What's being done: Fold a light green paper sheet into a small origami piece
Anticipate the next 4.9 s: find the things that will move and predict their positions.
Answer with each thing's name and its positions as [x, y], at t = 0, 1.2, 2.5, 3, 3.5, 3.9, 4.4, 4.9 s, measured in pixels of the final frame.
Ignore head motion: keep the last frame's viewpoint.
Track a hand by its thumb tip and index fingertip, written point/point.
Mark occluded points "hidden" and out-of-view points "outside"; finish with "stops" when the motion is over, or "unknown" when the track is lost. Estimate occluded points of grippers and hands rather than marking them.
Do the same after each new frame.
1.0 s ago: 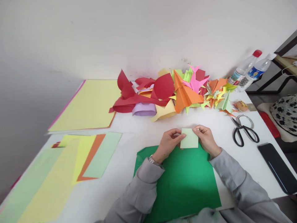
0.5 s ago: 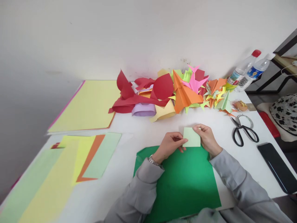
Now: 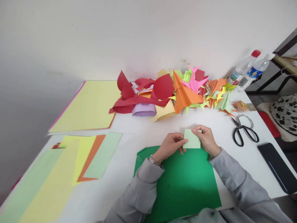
small light green folded paper: [192, 139] [188, 144] [188, 144] [187, 144] stops
left hand: [190, 141]/[185, 144] [188, 137]/[186, 137] [188, 140]/[183, 134] [187, 139]/[182, 134] [185, 138]/[180, 132] [185, 139]/[179, 135] [184, 137]/[178, 135] [187, 139]/[183, 134]
right hand: [192, 130]/[193, 132] [187, 136]/[187, 138] [186, 140]/[191, 141] [187, 140]/[193, 140] [189, 138]/[194, 139] [189, 138]/[194, 139] [190, 136]/[192, 139] [189, 137]/[191, 138]

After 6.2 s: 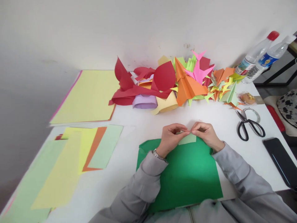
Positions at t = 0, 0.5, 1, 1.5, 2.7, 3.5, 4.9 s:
left hand: [192, 133]/[187, 130] [192, 133]/[186, 131] [191, 131]/[182, 130] [189, 130]/[183, 128] [187, 128]/[183, 123] [191, 131]/[187, 127] [193, 135]/[190, 130]
right hand: [192, 133]/[193, 133] [191, 134]/[193, 135] [190, 132]/[193, 133] [194, 128]/[196, 131] [197, 123]/[198, 127] [191, 130]/[191, 131] [194, 131]/[193, 134]

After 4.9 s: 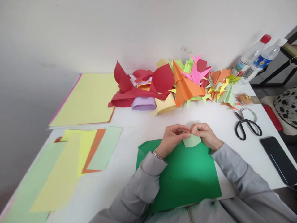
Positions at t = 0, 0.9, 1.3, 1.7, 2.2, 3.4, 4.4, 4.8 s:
small light green folded paper: [192, 139] [190, 136] [191, 134] [192, 131] [192, 133] [190, 127] [188, 129] [187, 128]
left hand: [192, 135]/[188, 130] [190, 131]/[189, 132] [186, 128]/[182, 133] [188, 129]/[186, 128] [188, 129]/[186, 131] [187, 129]/[185, 127] [187, 131]/[186, 130] [182, 127]/[180, 127]
right hand: [192, 131]/[192, 134] [191, 129]/[193, 131] [194, 124]/[197, 127] [196, 123]/[198, 125] [195, 124]/[197, 126] [196, 123]/[195, 123] [191, 130]/[188, 130] [195, 125]/[194, 126]

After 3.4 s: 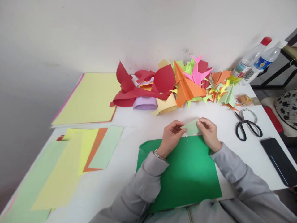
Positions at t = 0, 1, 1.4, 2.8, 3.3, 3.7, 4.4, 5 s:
small light green folded paper: [191, 128] [189, 129] [188, 128] [190, 136] [190, 135] [189, 137] stops
left hand: [188, 129]/[186, 127] [188, 131]/[187, 130] [183, 127]/[181, 127] [188, 130]/[188, 131] [188, 129]/[187, 131] [189, 130]/[189, 131] [187, 131]/[191, 130] [188, 130]/[184, 122]
right hand: [197, 123]/[196, 123] [192, 130]/[189, 130] [196, 125]/[195, 126] [194, 126]/[190, 130] [192, 127]/[191, 130] [189, 130]/[188, 132] stops

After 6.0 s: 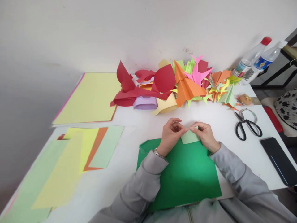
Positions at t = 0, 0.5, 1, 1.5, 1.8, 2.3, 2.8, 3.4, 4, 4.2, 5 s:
left hand: [189, 129]/[182, 122] [189, 130]/[184, 123] [189, 129]/[183, 123] [188, 130]/[181, 123] [188, 129]/[180, 123] [188, 130]/[181, 123] [187, 129]/[180, 121] [186, 128]/[178, 122] [183, 125]/[179, 119] [182, 123]/[178, 118] [190, 131]/[188, 125]
right hand: [189, 128]/[190, 130] [189, 129]/[189, 130] [190, 128]/[191, 129] [190, 130]/[190, 131] [191, 129]/[190, 129] [191, 129]/[190, 129] [191, 129]/[192, 129] [191, 128]/[192, 128] [196, 124]/[195, 125] [198, 122]/[196, 123] [190, 129]/[191, 131]

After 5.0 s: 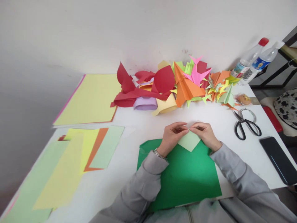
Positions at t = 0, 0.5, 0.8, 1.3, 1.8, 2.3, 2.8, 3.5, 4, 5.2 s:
small light green folded paper: [189, 140] [186, 140] [181, 135] [181, 133] [181, 134] [186, 141] [192, 135] [195, 131] [195, 133] [186, 135]
left hand: [190, 131]/[188, 125] [185, 127]/[181, 122] [179, 123]/[175, 118] [178, 123]/[174, 117] [179, 123]/[174, 119] [189, 130]/[185, 123] [189, 130]/[187, 125] [189, 131]/[186, 127] [190, 132]/[187, 128] [186, 128]/[184, 127]
right hand: [190, 129]/[190, 131] [189, 129]/[190, 132] [190, 129]/[191, 131] [190, 129]/[193, 132] [189, 130]/[194, 133] [188, 133]/[191, 135] [193, 126]/[194, 128] [197, 121]/[197, 122] [196, 122]/[197, 124] [190, 130]/[193, 135]

